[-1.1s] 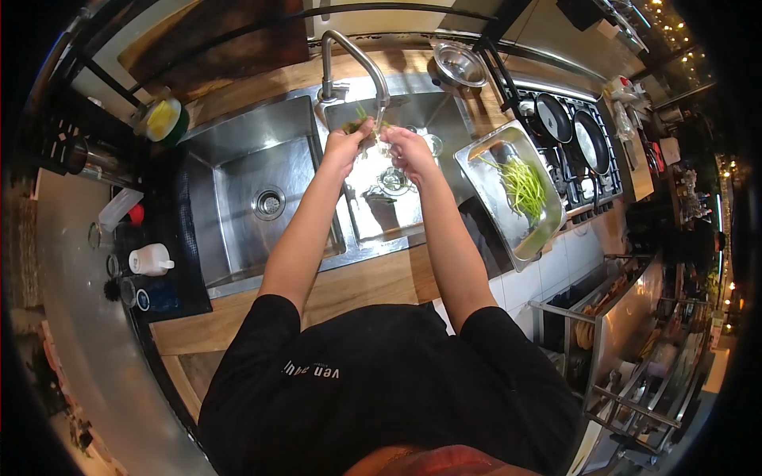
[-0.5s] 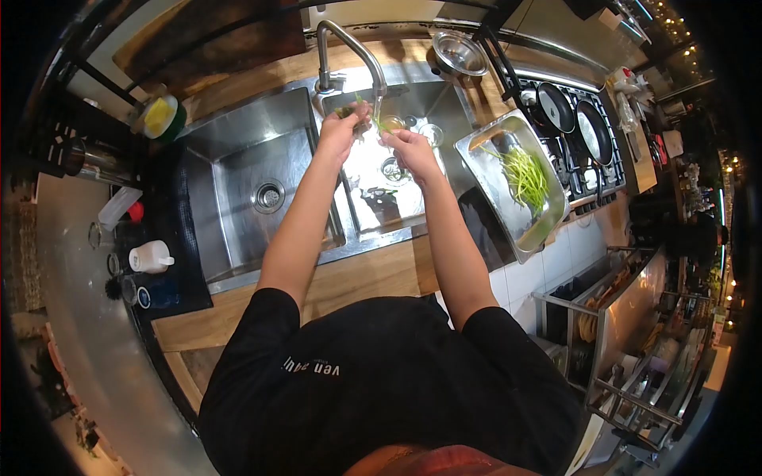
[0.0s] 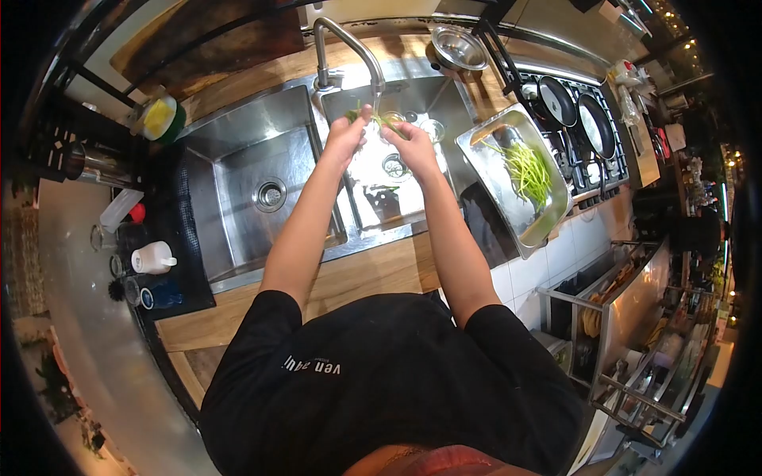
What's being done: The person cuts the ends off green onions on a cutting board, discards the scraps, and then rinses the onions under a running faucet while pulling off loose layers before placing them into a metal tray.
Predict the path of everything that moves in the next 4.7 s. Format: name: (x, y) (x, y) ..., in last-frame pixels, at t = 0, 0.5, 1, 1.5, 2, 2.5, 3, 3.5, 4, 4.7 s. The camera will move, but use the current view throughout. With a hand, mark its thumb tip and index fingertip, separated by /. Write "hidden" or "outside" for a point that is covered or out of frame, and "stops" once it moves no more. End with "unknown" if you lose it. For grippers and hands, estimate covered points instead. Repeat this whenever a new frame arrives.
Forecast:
bunch of green onions: (355, 114) (357, 119) (358, 117) (355, 120) (352, 138) (342, 131) (360, 122) (350, 133) (358, 128) (350, 127)
single green onion: hidden hidden hidden hidden (397, 111) (416, 108) (402, 119) (405, 130) (493, 147) hidden
left hand: (366, 105)/(368, 113) (374, 115)/(374, 118) (375, 113)/(369, 113) (369, 119)/(364, 116) (369, 138)/(362, 134) (355, 126)/(350, 128) (385, 117)/(383, 119) (373, 127)/(371, 130) (372, 123)/(379, 133) (371, 126)/(372, 124)
right hand: (386, 128)/(385, 127) (393, 118)/(390, 122) (387, 114)/(386, 120) (380, 119)/(380, 119) (397, 111)/(396, 116) (412, 112)/(408, 113) (399, 125)/(397, 125) (407, 129)/(403, 131) (483, 143)/(488, 137) (438, 140)/(440, 135)

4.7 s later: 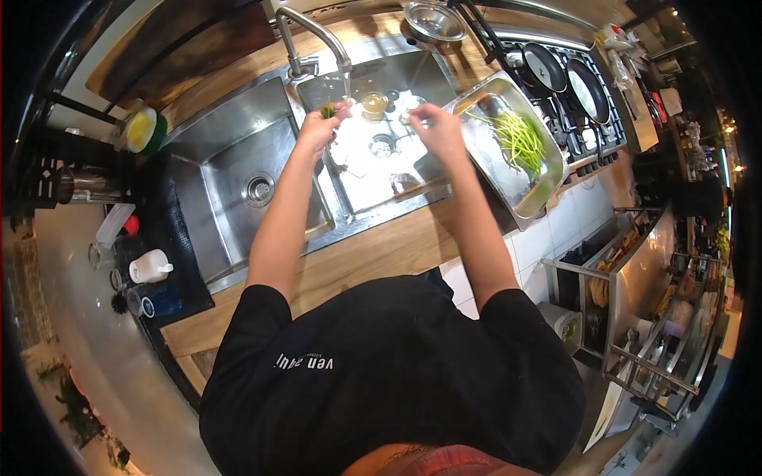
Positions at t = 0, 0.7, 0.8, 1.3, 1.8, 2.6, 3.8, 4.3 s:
bunch of green onions: (326, 112) (326, 111) (325, 111) (322, 104) (338, 116) (334, 118) (331, 119) (338, 123)
single green onion: hidden hidden hidden hidden hidden (352, 88) (405, 68) (558, 116)
left hand: (348, 108)/(348, 106) (345, 102)/(347, 105) (346, 102)/(347, 105) (343, 97)/(344, 102) (326, 92)/(356, 99) (318, 88)/(351, 94) (349, 113)/(354, 118) (334, 98)/(342, 100)
right hand: (417, 115)/(418, 109) (362, 108)/(357, 104) (359, 109)/(354, 106) (354, 117)/(353, 111) (354, 104)/(356, 103) (350, 93)/(347, 96) (410, 63)/(402, 68) (553, 112)/(558, 110)

